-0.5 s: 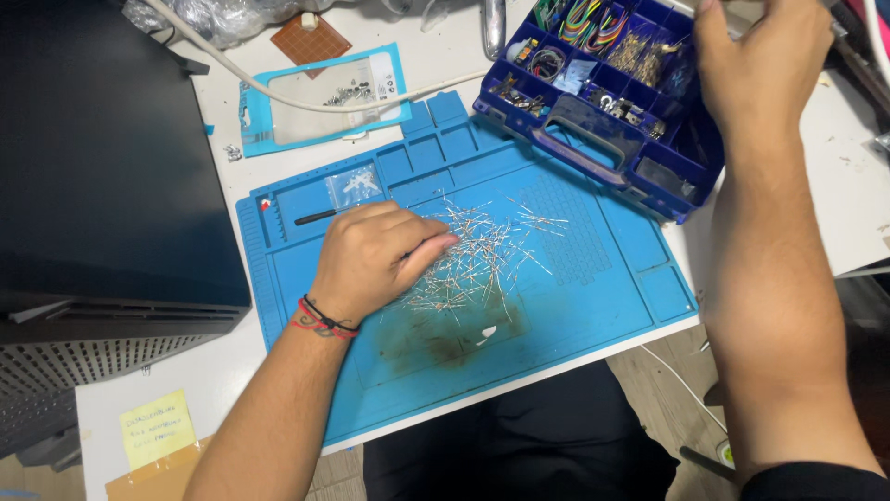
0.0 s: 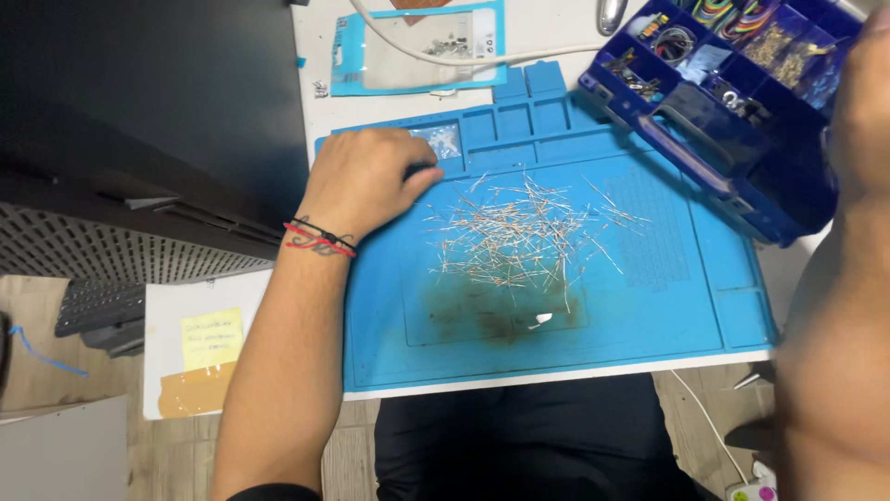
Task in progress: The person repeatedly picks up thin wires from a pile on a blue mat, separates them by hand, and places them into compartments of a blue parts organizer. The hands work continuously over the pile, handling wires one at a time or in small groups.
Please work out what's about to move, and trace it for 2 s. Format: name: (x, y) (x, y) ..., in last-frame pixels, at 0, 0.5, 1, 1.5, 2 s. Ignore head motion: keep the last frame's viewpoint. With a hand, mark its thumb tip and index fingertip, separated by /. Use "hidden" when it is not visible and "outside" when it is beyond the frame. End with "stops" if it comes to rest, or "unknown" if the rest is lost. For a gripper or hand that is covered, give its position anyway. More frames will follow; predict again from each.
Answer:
thin silver wire: hidden hidden (475, 182) (539, 220) (542, 223)
left hand: (436, 169)/(427, 169) (418, 203)/(418, 208) (461, 185)/(454, 191) (537, 216)/(536, 217) (538, 212)/(529, 221)
right hand: outside/(863, 53) (691, 99)/(733, 133) (598, 157)/(628, 157) (544, 218)/(542, 216) (549, 218)/(546, 218)

